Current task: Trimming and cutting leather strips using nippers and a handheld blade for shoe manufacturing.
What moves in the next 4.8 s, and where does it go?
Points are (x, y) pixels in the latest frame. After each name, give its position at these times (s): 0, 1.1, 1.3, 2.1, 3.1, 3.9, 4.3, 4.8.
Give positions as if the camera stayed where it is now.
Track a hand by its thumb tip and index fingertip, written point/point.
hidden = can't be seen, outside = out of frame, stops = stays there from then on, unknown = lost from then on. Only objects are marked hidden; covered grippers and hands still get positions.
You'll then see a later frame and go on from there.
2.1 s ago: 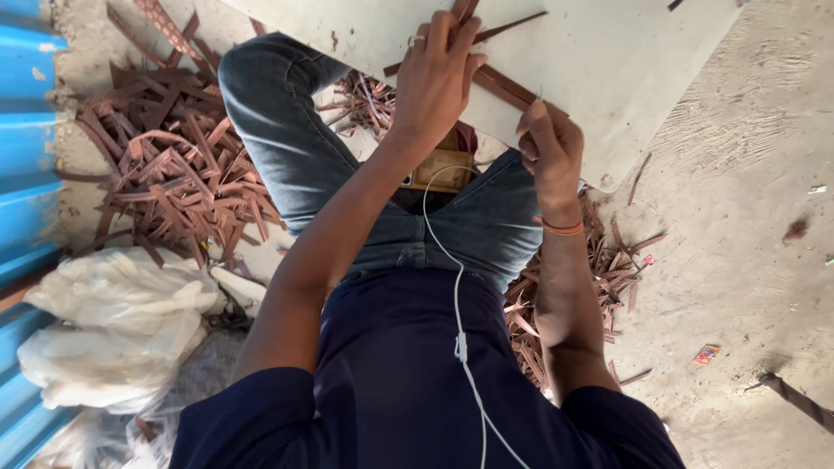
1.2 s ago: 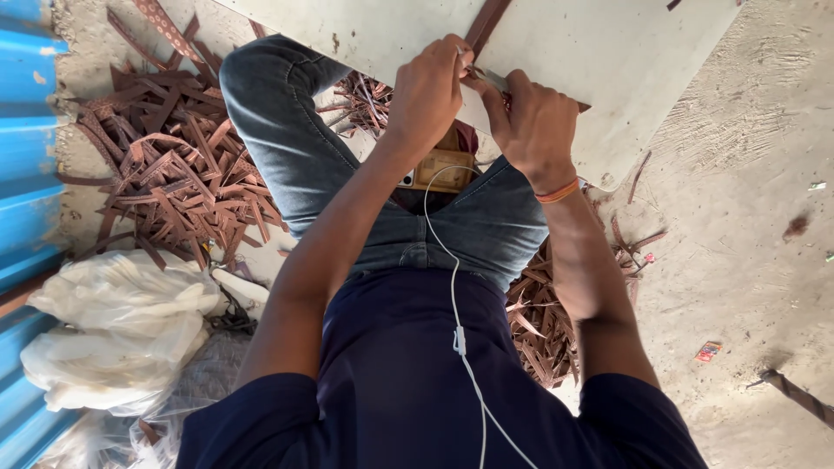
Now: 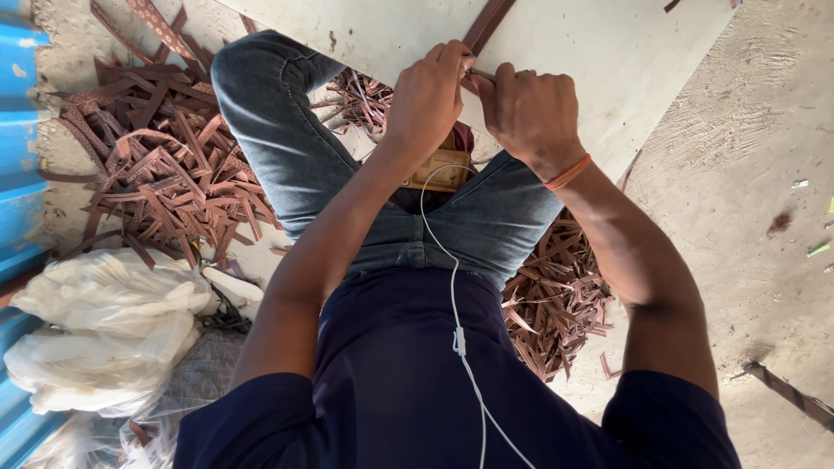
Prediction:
thin brown leather strip: hidden hidden (423, 83) (408, 65) (404, 65) (419, 50) (421, 48) (400, 54)
left hand: (465, 63)/(459, 61) (460, 79)/(459, 72) (458, 112)/(467, 83) (454, 64)/(448, 68) (448, 59)/(444, 62) (431, 52)/(440, 57) (434, 52)/(440, 57) (471, 68)/(458, 54)
right hand: (475, 78)/(509, 104) (474, 77)/(509, 101) (475, 79)/(507, 100) (472, 86)/(506, 106) (474, 77)/(506, 106) (460, 82)/(502, 111) (461, 83)/(501, 111) (468, 77)/(491, 103)

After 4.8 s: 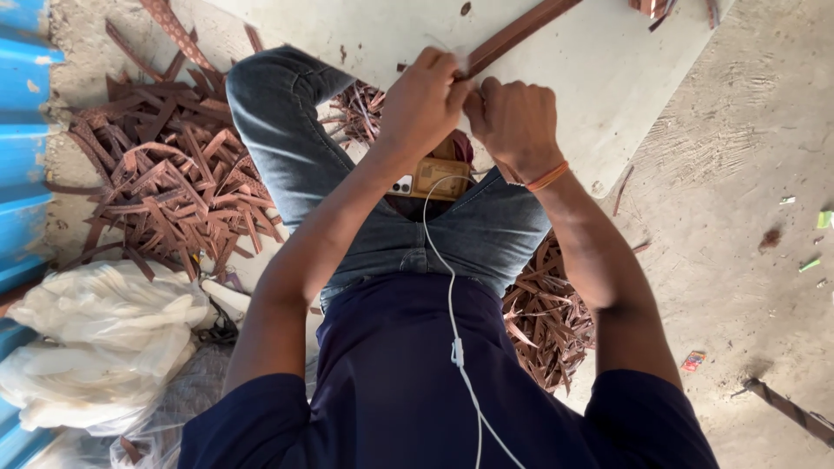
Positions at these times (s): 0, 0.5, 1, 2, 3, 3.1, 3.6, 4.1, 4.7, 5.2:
small metal nippers with red handle: (477, 85) (479, 90) (472, 82) (484, 85) hidden hidden hidden (573, 132) (493, 92) (492, 100)
thin brown leather strip: (403, 68) (436, 62) (421, 65) (352, 74) hidden hidden hidden hidden hidden hidden
V-shaped brown leather strap: hidden hidden hidden hidden hidden hidden (459, 35) (459, 48) (460, 54) (464, 59)
thin brown leather strip: hidden hidden hidden hidden hidden hidden (446, 1) (472, 61) (396, 82) (445, 105)
left hand: (470, 81)/(458, 68) (449, 75)/(441, 73) (438, 74)/(438, 76) (382, 73)/(384, 67) (399, 124)/(402, 121) (401, 131)/(404, 131) (445, 78)/(444, 47) (454, 73)/(454, 54) (454, 85)/(450, 69) (455, 79)/(451, 76)
right hand: (468, 89)/(490, 114) (463, 93)/(495, 116) (465, 82)/(490, 113) (461, 99)/(496, 97) unknown

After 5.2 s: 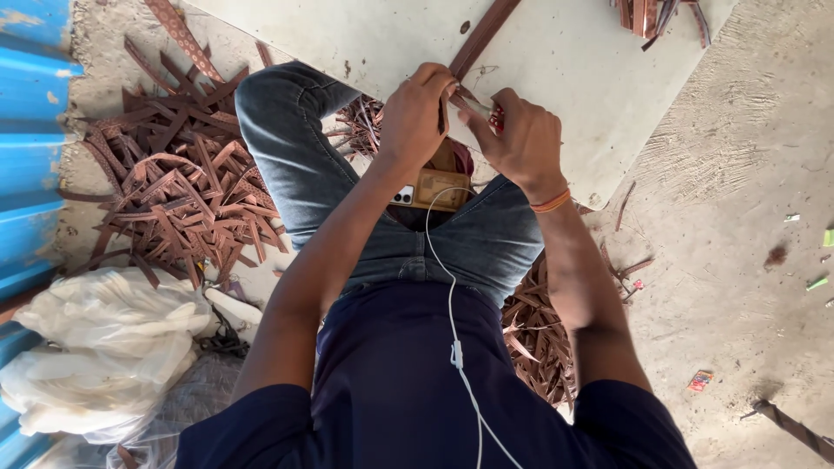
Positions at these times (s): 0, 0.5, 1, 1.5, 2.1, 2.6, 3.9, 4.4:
small metal nippers with red handle: (487, 111) (484, 103) (481, 100) (480, 102) (480, 96) (481, 104) (477, 91) (473, 101)
thin brown leather strip: (442, 115) (440, 113) (448, 111) (435, 107) (418, 101) (441, 118) (428, 97) (441, 120)
left hand: (452, 89)/(448, 87) (452, 88)/(451, 86) (457, 91)/(452, 88) (448, 87)/(450, 82) (447, 122)/(457, 96) (450, 91)/(446, 88) (435, 85)/(439, 84) (446, 91)/(442, 90)

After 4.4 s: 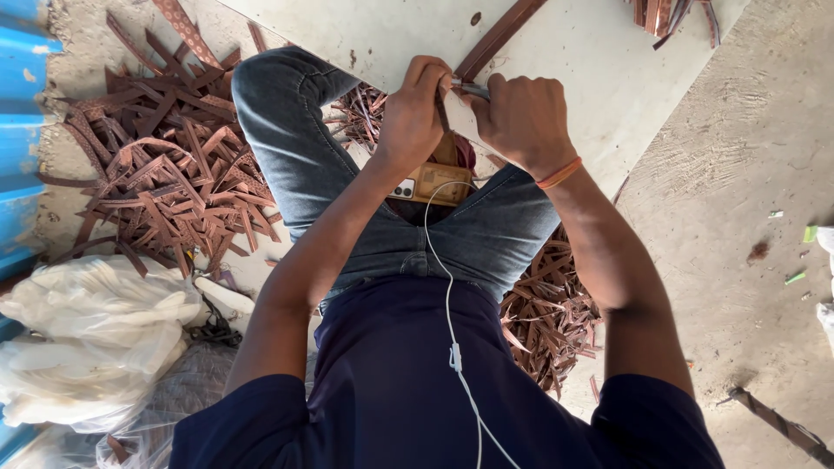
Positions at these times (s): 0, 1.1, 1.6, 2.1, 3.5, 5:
thin brown leather strip: (442, 109) (433, 100) (442, 92) (434, 95) (430, 76) hidden
left hand: (446, 80)/(442, 79) (432, 83)/(430, 79) (432, 79)/(429, 74) (427, 81)/(429, 78) (418, 73)/(433, 77) (400, 138)/(399, 138)
right hand: (469, 93)/(500, 110) (464, 91)/(496, 110) (461, 92)/(493, 112) (465, 87)/(493, 104) (460, 98)/(486, 84) outside

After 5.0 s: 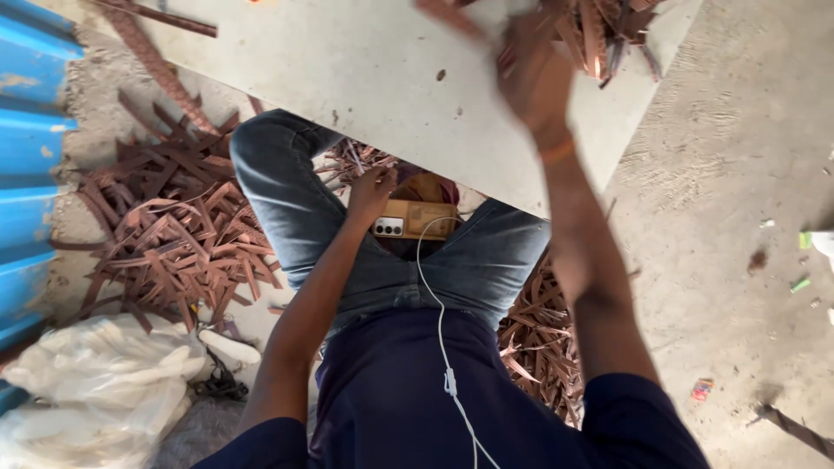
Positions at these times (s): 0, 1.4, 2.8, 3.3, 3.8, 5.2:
small metal nippers with red handle: hidden (546, 153) (498, 139) (486, 133) stops
V-shaped brown leather strap: (489, 39) (449, 111) (469, 108) stops
thin brown leather strip: hidden (467, 103) hidden (450, 126) (465, 122) (448, 124)
left hand: (395, 173)/(394, 174) (444, 113)/(435, 93) (466, 128)/(462, 120) (463, 109)/(461, 111) (467, 116)/(462, 117) (460, 113)/(461, 115)
right hand: (501, 47)/(511, 38) (527, 144)/(529, 139) (473, 133)/(473, 138) (478, 135)/(505, 155) (476, 136)/(501, 153) (480, 135)/(502, 148)

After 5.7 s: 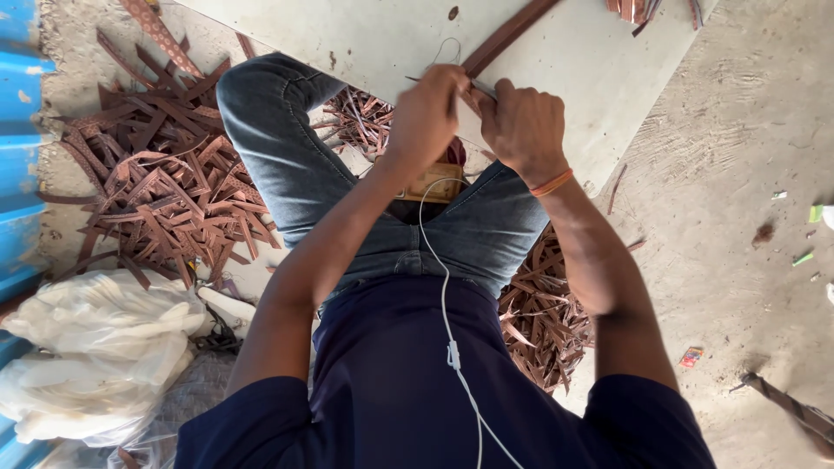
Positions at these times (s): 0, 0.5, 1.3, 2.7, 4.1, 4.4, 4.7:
thin brown leather strip: (445, 87) (438, 91) (458, 84) (446, 43) (447, 48) (453, 52) (435, 38)
left hand: (454, 92)/(459, 86) (448, 77)/(452, 79) (453, 71)/(448, 67) (447, 74)/(437, 77) (445, 79)/(436, 80) (448, 83)/(438, 82) (437, 72)/(434, 77)
right hand: (479, 92)/(502, 113) (474, 93)/(501, 110) (470, 111)/(498, 126) (465, 95)/(496, 121) stops

